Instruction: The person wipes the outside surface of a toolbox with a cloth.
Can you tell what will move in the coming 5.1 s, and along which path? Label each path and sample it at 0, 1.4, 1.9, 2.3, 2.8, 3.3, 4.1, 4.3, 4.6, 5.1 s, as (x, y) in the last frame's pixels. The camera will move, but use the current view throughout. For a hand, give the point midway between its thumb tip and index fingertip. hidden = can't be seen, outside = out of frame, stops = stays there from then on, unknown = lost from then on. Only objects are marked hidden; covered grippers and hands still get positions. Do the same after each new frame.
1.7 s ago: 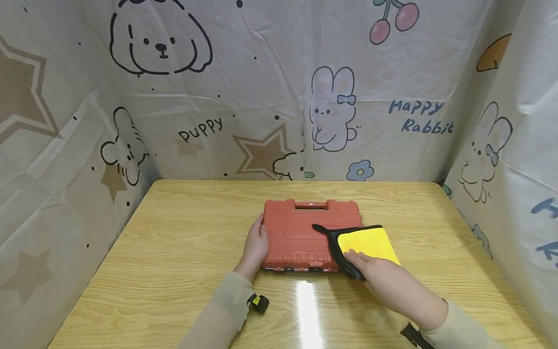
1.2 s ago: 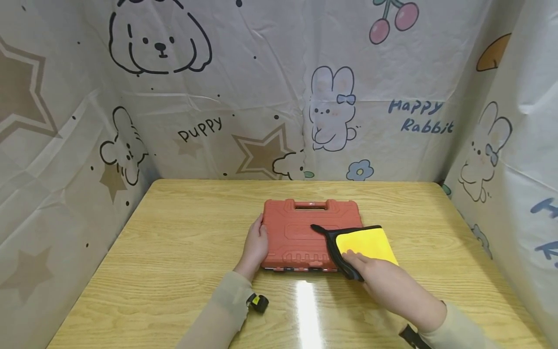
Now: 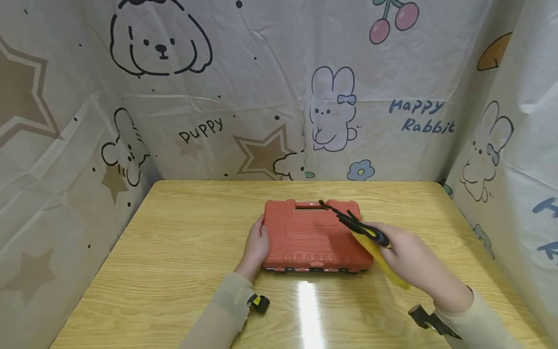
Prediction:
yellow cloth with black trim: (371, 244) (337, 170) (304, 184) (278, 192) (271, 197) (271, 193) (278, 189) (282, 188) (287, 189) (296, 189)
right hand: (357, 230) (335, 153) (297, 169) (276, 187) (267, 196) (267, 196) (270, 197) (276, 197) (283, 199) (290, 199)

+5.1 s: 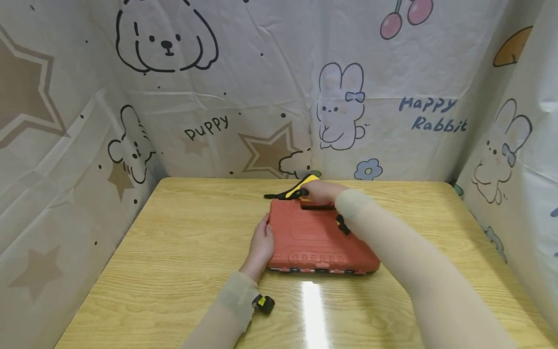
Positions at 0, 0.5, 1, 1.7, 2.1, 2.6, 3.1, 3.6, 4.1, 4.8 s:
yellow cloth with black trim: (302, 188) (310, 188) (320, 189) (334, 189) (342, 190) (349, 190) (358, 190) (371, 199) (379, 215) (382, 227)
right hand: (296, 198) (306, 198) (317, 198) (329, 194) (337, 195) (342, 196) (349, 196) (354, 198) (360, 201) (366, 205)

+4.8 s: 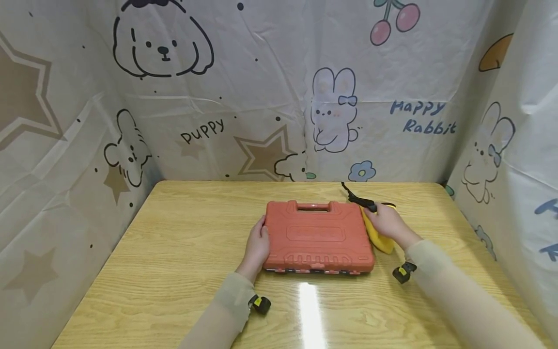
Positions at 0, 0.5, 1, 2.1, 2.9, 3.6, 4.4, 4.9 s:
yellow cloth with black trim: (375, 227) (377, 235) (377, 236) (377, 236) (381, 246) (386, 257) (392, 274) (394, 281)
right hand: (360, 206) (363, 211) (364, 211) (363, 210) (366, 221) (367, 235) (371, 250) (375, 256)

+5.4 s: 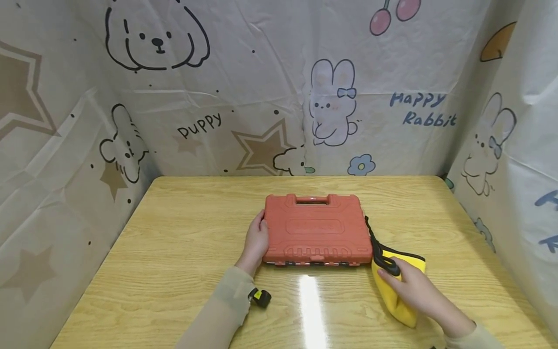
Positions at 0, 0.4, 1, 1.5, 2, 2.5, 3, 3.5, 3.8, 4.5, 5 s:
yellow cloth with black trim: (394, 284) (393, 287) (385, 294) (373, 298) (366, 300) (359, 301) (349, 303) (343, 303) (328, 306) (309, 306) (299, 304)
right hand: (373, 260) (372, 259) (359, 258) (347, 263) (339, 267) (332, 267) (322, 270) (318, 273) (304, 274) (285, 275) (275, 272)

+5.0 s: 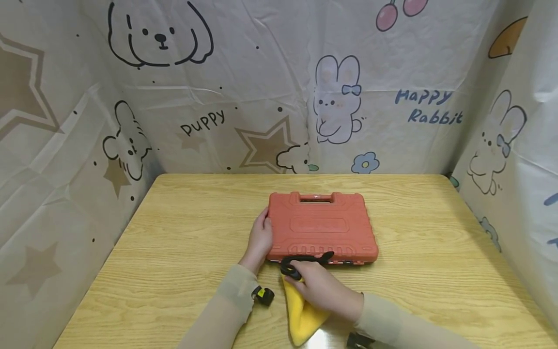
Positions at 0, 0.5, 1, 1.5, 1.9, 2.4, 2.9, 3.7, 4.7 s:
yellow cloth with black trim: (303, 302) (295, 302) (290, 302) (290, 301) (296, 304) (309, 303) (318, 286) (321, 257) (319, 246)
right hand: (279, 271) (272, 271) (268, 272) (266, 272) (270, 275) (285, 268) (302, 255) (324, 233) (326, 214)

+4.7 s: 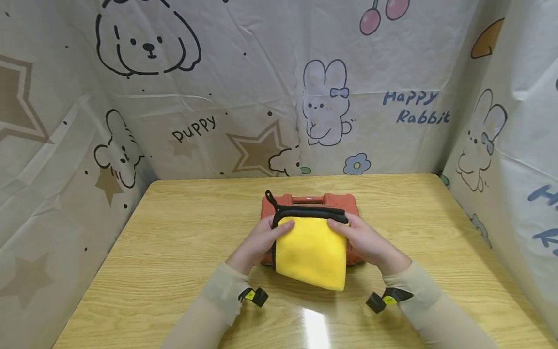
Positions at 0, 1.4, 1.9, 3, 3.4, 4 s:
yellow cloth with black trim: (310, 247) (281, 234) (252, 227) (224, 210) (242, 214) (249, 219)
left hand: (290, 222) (258, 207) (230, 199) (218, 182) (241, 187) (254, 193)
right hand: (316, 216) (341, 202) (347, 201) unknown

